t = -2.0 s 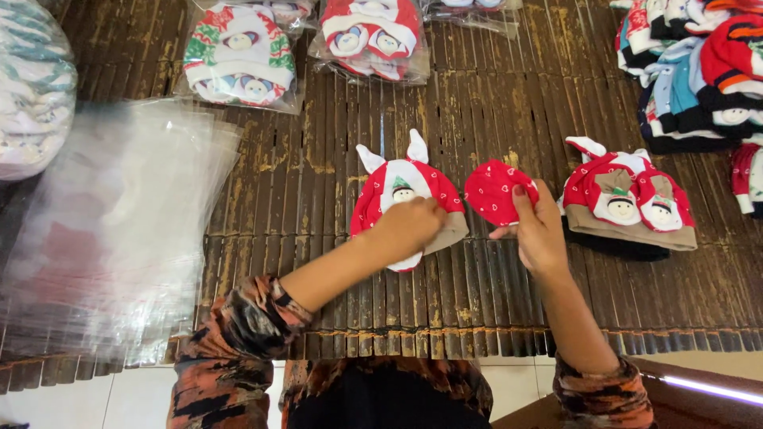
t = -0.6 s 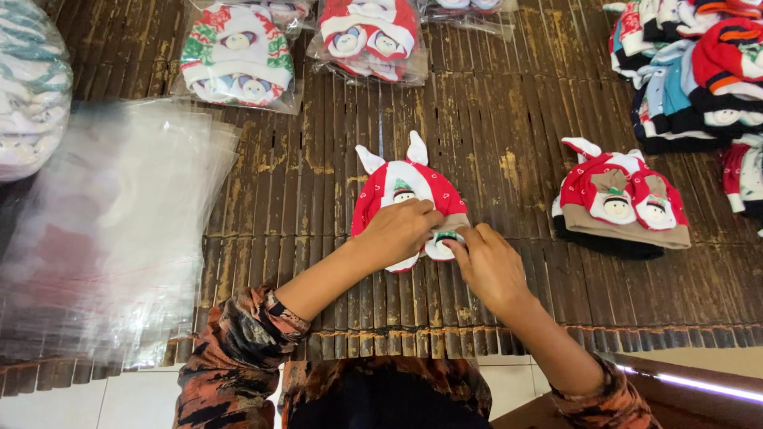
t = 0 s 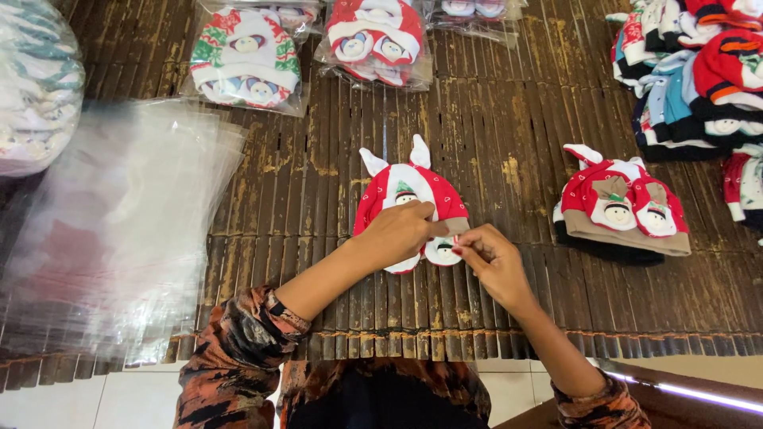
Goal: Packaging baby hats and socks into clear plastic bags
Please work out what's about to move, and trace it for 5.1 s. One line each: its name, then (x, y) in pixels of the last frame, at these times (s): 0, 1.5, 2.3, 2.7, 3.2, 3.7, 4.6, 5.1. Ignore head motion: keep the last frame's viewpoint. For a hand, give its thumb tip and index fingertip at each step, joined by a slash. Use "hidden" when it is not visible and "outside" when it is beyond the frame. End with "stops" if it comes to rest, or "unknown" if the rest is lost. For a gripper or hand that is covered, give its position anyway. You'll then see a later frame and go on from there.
red baby hat with white ears: (409, 203) (402, 206) (402, 207) (402, 207) (402, 207) (402, 207) (461, 225) (455, 223)
red snowman baby sock: (403, 261) (389, 255) (393, 257) (393, 257) (393, 257) (393, 257) (466, 277) (462, 274)
red snowman baby sock: (445, 248) (441, 247) (441, 247) (441, 247) (441, 247) (441, 247) (508, 252) (495, 257)
clear plastic bag: (137, 224) (137, 224) (130, 214) (221, 199) (370, 177) (370, 162) (408, 174) (404, 168)
left hand: (426, 235)/(431, 234) (352, 260)/(365, 260) (148, 229)/(142, 223) (298, 183)/(290, 179) (394, 238)/(404, 218) (372, 195)/(370, 191) (449, 238)/(444, 231) (446, 235)/(440, 226)
right hand: (458, 248)/(456, 244) (397, 242)/(397, 237) (469, 208)/(468, 197) (391, 243)/(385, 194) (435, 186)/(434, 194) (451, 211)/(461, 216) (489, 223)/(500, 225) (459, 234)/(471, 223)

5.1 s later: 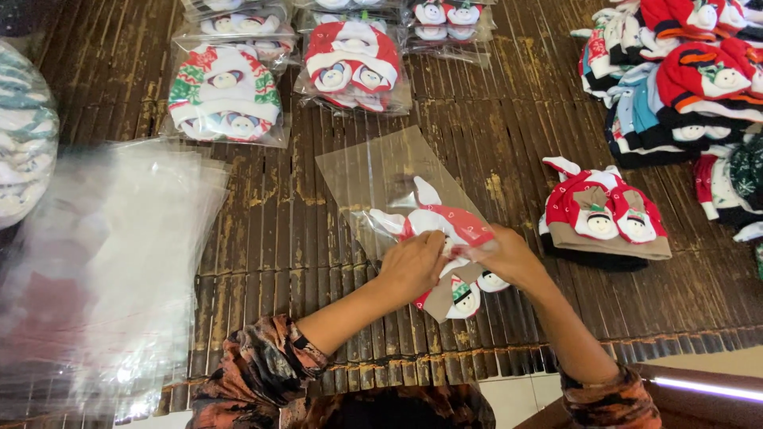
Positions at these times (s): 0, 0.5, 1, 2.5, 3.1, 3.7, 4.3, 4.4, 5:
red baby hat with white ears: (451, 247) (435, 252) (460, 266) (430, 254) (431, 246) (425, 241) (426, 240) (427, 239) (420, 234)
red snowman baby sock: (461, 298) (452, 302) (472, 318) (436, 308) (431, 297) (442, 290) stops
red snowman baby sock: (492, 279) (481, 286) (508, 302) (481, 266) (477, 261) (477, 264) (478, 259) (476, 257) (468, 241)
clear plastic bag: (396, 197) (388, 190) (374, 185) (370, 179) (367, 183) (364, 182) (361, 182) (358, 178) (350, 186)
left hand: (443, 258)/(436, 249) (424, 250)/(419, 247) (405, 219)/(405, 218) (408, 216)/(413, 207) (425, 228)/(424, 211) (415, 237)/(425, 221) (414, 238)/(417, 234) (413, 237)/(414, 235) (418, 232)/(419, 232)
right hand: (455, 256)/(466, 243) (437, 264)/(448, 248) (467, 272)/(475, 243) (393, 247)/(396, 225) (390, 223)/(392, 201) (468, 219)/(469, 194) (454, 236)/(464, 230) (457, 227)/(462, 222) (429, 244)/(449, 226)

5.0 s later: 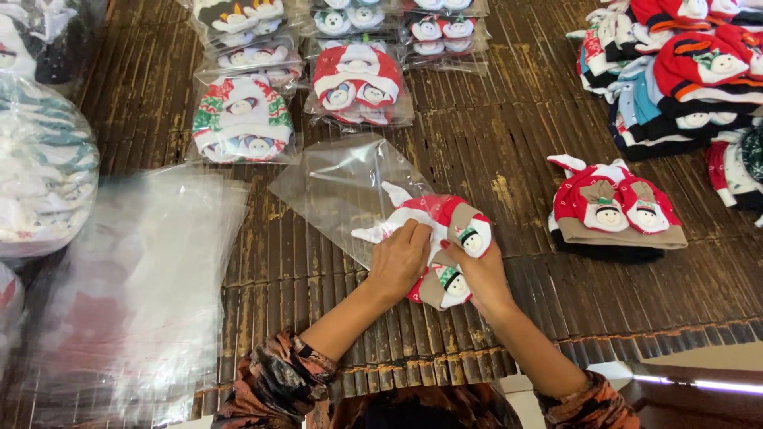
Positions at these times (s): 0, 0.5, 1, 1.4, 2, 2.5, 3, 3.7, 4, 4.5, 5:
red baby hat with white ears: (427, 236) (454, 214) (455, 227) (453, 222) (460, 227) (454, 230) (439, 215) (426, 207) (423, 203) (417, 203) (419, 209)
red snowman baby sock: (452, 284) (470, 267) (483, 275) (486, 266) (491, 270) (482, 271) (471, 256) (441, 239) (432, 241) (418, 234) (417, 250)
red snowman baby sock: (473, 238) (507, 229) (511, 231) (507, 222) (510, 233) (509, 230) (491, 212) (473, 211) (469, 214) (457, 214) (457, 234)
clear plastic bag: (354, 193) (394, 176) (402, 187) (399, 186) (405, 190) (401, 190) (395, 191) (424, 207) (427, 210) (423, 213) (427, 223)
left hand: (425, 235)/(427, 234) (461, 240)/(464, 237) (485, 252)/(472, 206) (485, 243)/(487, 210) (483, 244)/(488, 213) (478, 247)/(474, 216) (479, 225)/(482, 203) (501, 260)/(501, 226) (502, 263)/(497, 236) (494, 273)/(496, 247) (480, 305)/(483, 290)
right hand: (437, 246)/(457, 228) (471, 235)/(479, 220) (485, 230)/(472, 231) (480, 228)/(471, 225) (513, 214)/(492, 210) (504, 223)/(481, 229) (473, 234)/(474, 214) (467, 239)/(464, 218) (470, 254)/(462, 234) (474, 281)/(459, 265) (524, 310)/(508, 321)

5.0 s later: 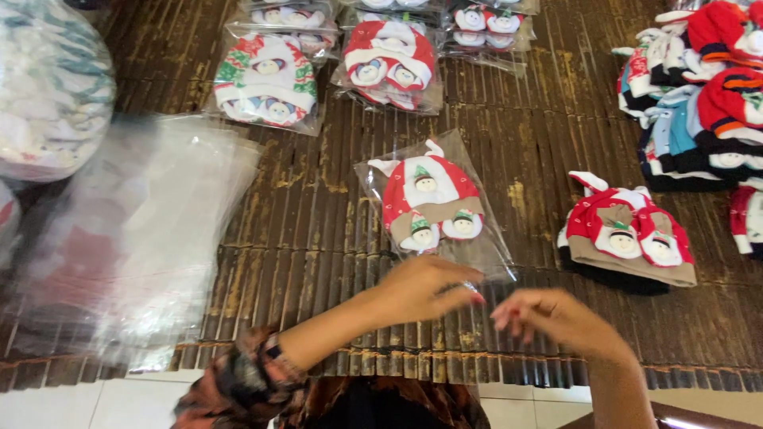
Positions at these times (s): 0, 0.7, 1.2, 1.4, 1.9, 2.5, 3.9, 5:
red baby hat with white ears: (429, 193) (426, 188) (425, 188) (426, 180) (422, 184) (425, 169) (394, 31) (394, 31)
red snowman baby sock: (420, 234) (408, 227) (405, 226) (404, 207) (398, 217) (402, 210) (368, 54) (368, 54)
red snowman baby sock: (463, 224) (452, 225) (449, 227) (453, 208) (443, 220) (446, 214) (411, 63) (411, 63)
clear plastic bag: (435, 209) (427, 214) (426, 216) (427, 197) (421, 192) (425, 179) (393, 41) (393, 41)
red baby hat with white ears: (628, 236) (628, 236) (628, 236) (628, 236) (628, 236) (628, 236) (603, 226) (444, 234)
red snowman baby sock: (618, 232) (618, 232) (618, 232) (618, 232) (618, 232) (618, 232) (608, 235) (420, 234)
red snowman baby sock: (660, 238) (660, 238) (660, 238) (660, 238) (660, 238) (660, 238) hidden (470, 238)
left hand: (473, 297)/(478, 284) (374, 231)/(357, 200) (379, 248)/(374, 244) (369, 221)/(368, 220) (367, 235)/(365, 233) (382, 192)/(376, 181) (382, 124)/(384, 105) (416, 223)/(403, 197)
right hand: (515, 311)/(497, 319) (497, 232)/(495, 237) (486, 243)/(486, 249) (496, 223)/(491, 225) (482, 229)/(474, 234) (466, 197)/(477, 168) (599, 182)/(591, 161) (403, 285)/(401, 252)

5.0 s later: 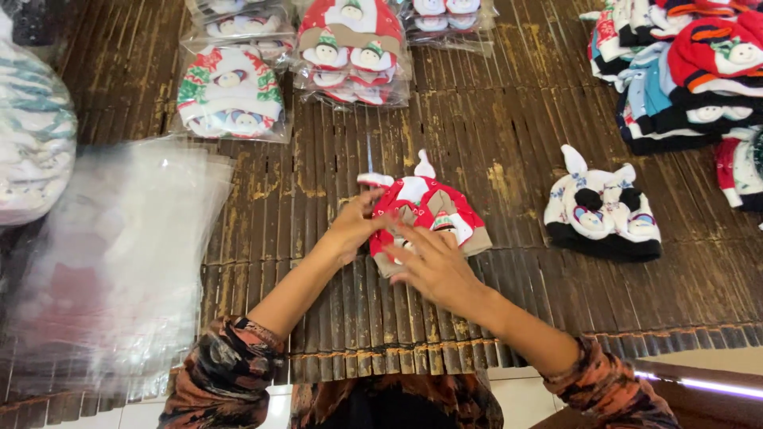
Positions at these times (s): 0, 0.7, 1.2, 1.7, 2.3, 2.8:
red baby hat with white ears: (427, 222) (407, 217) (412, 217) (412, 217) (415, 215) (420, 212)
red snowman baby sock: (403, 224) (393, 227) (394, 229) (404, 222) (458, 202) (413, 247)
red snowman baby sock: (448, 223) (428, 218) (486, 204) stops
left hand: (398, 213)/(384, 189) (380, 219)/(379, 192) (376, 213)/(379, 201) (381, 209)/(381, 210) (383, 254)/(385, 239) (387, 230)/(394, 222)
right hand: (389, 277)/(383, 245) (441, 220)/(456, 219) (504, 199)/(512, 194) (413, 231)/(400, 219) (486, 189)/(468, 194) (416, 264)/(407, 254)

